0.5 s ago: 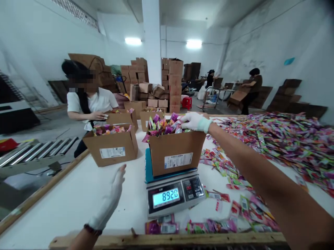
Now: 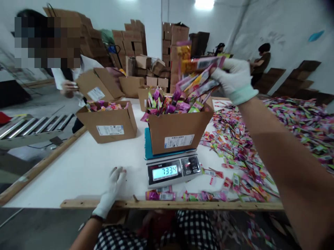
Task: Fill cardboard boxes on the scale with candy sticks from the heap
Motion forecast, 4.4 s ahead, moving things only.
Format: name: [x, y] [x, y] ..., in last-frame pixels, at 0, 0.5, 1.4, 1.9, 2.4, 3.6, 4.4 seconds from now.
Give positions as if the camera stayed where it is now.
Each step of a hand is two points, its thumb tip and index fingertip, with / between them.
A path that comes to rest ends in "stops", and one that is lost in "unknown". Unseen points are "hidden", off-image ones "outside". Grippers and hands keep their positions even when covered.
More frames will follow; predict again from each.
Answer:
large handful of candy sticks: [198, 73] [197, 76] [229, 62] [232, 73] [224, 76] hidden hidden
right hand: [206, 70]/[206, 68] [201, 71]/[202, 68] [247, 39]/[244, 43] [243, 63]/[241, 65] [241, 61]/[238, 56] [191, 97]/[186, 95] [183, 88]/[187, 86]

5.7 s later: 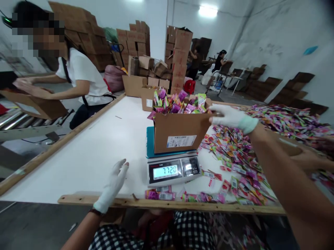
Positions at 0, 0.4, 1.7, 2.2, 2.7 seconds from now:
open cardboard box of candy sticks: [181, 127] [135, 131] [116, 120] stops
left hand: [128, 163]/[128, 160] [113, 143]/[122, 140] unknown
right hand: [206, 117]/[208, 110] [159, 124]/[166, 124] [160, 143]/[158, 140] [201, 143]/[201, 139] [220, 147]/[219, 142]

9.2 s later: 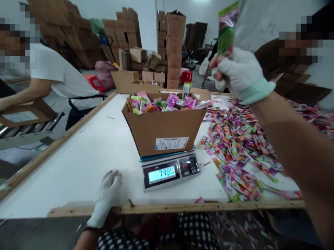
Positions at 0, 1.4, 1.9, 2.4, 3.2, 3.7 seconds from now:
green and pink candy stick: hidden hidden hidden [211, 149] [211, 72] hidden

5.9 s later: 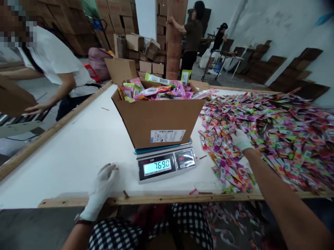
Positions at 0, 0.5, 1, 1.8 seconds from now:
pink and orange candy stick: [233, 132] [231, 60] [168, 90] [168, 90]
left hand: [115, 169]/[116, 167] [115, 170]/[116, 167] [116, 170]/[117, 168] [107, 146]/[103, 135]
right hand: [230, 133]/[232, 135] [225, 70]/[222, 68] [230, 70]/[227, 85] [200, 85]/[197, 101]

